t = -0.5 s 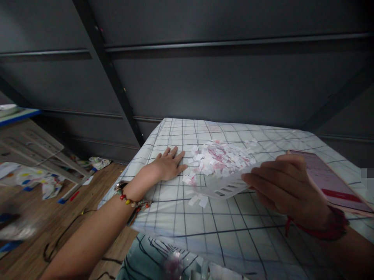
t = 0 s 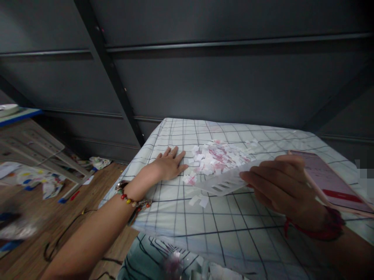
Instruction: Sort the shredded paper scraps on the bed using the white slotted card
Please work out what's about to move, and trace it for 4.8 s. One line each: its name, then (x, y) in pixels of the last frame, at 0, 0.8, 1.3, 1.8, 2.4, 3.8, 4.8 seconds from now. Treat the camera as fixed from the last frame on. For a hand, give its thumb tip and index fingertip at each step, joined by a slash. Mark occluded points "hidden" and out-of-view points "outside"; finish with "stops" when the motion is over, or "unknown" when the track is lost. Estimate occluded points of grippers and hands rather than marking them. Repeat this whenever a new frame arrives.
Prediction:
white slotted card: hidden (221, 190) (220, 190) (226, 197) (228, 191) (225, 191) (215, 175)
small clump of white paper scraps: (199, 201) (199, 201) (199, 201) (201, 209) (209, 218) stops

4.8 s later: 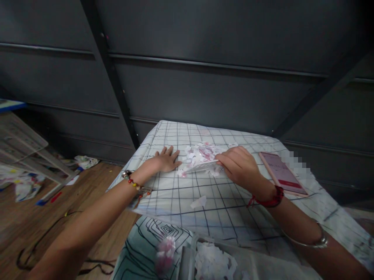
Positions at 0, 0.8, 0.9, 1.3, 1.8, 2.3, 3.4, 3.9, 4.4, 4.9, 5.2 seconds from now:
white slotted card: (203, 166) (207, 179) (207, 179) (206, 185) (202, 183) (203, 177) (200, 188) (194, 195) (196, 202) (199, 216) (216, 207)
left hand: (182, 162)/(179, 151) (167, 182)/(167, 169) (166, 182)/(167, 169) (166, 182)/(167, 170) (165, 182)/(166, 170) stops
right hand: (217, 161)/(214, 161) (225, 173)/(222, 176) (225, 174)/(223, 177) (223, 179)/(222, 182) (219, 181)/(217, 183) (218, 176)/(217, 179) (218, 184)/(217, 187) (213, 190)/(208, 191) (220, 207)/(212, 203) (228, 224)/(217, 218) (241, 218)/(231, 211)

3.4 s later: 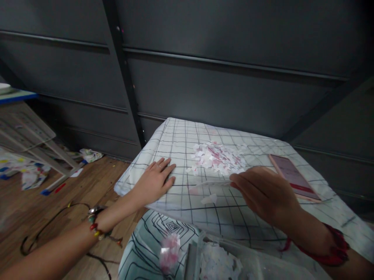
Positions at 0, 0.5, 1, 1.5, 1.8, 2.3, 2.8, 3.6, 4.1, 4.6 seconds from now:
white slotted card: (215, 184) (211, 190) (213, 198) (218, 212) (233, 204) (197, 219) (203, 228) (215, 173) (223, 171) (222, 172)
right hand: (236, 181)/(233, 184) (232, 186)/(226, 188) (240, 204)/(231, 200) (252, 220)/(238, 215) (262, 216)/(250, 209) (227, 230)/(212, 221) (243, 247)/(223, 235) (236, 172)/(232, 173) (241, 173)/(238, 175) (242, 173)/(240, 176)

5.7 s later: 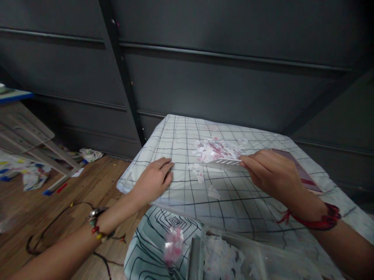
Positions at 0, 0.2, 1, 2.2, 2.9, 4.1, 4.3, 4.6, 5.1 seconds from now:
white slotted card: (225, 163) (223, 163) (219, 164) (233, 180) (235, 183) (269, 211) (276, 216) (220, 161) (213, 157)
small clump of white paper scraps: (213, 192) (213, 192) (213, 192) (213, 193) (217, 201) hidden hidden hidden hidden
small clump of pink and white paper scraps: (198, 173) (198, 173) (198, 173) (207, 187) (218, 202) hidden hidden hidden hidden
left hand: (171, 172)/(174, 165) (171, 172)/(175, 165) (171, 172)/(175, 166) (171, 172)/(174, 165) (172, 172)/(175, 165) (196, 204)/(192, 181) (195, 198)/(191, 175) (183, 173)/(179, 160) (180, 174)/(178, 161)
right hand: (244, 163)/(241, 165) (243, 163)/(240, 166) (238, 163)/(234, 166) (253, 175)/(250, 178) (261, 178)/(253, 183) unknown

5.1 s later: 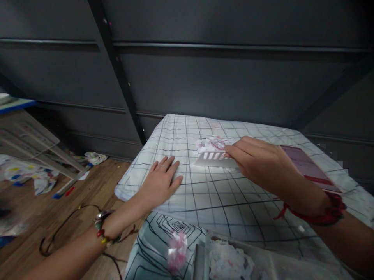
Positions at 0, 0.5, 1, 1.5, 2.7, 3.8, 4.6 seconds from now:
white slotted card: (214, 159) (222, 161) (214, 167) (243, 191) (294, 243) (227, 163) (227, 169)
left hand: (180, 177)/(179, 163) (180, 176)/(179, 163) (180, 176)/(178, 163) (180, 176)/(179, 165) (208, 219)/(192, 184) (183, 170)/(177, 157) (181, 170)/(177, 157)
right hand: (236, 152)/(229, 159) (240, 153)/(239, 161) (235, 160)/(236, 170) (270, 189)/(282, 203) (361, 241)/(329, 233) (247, 160)/(245, 168) (248, 164)/(256, 181)

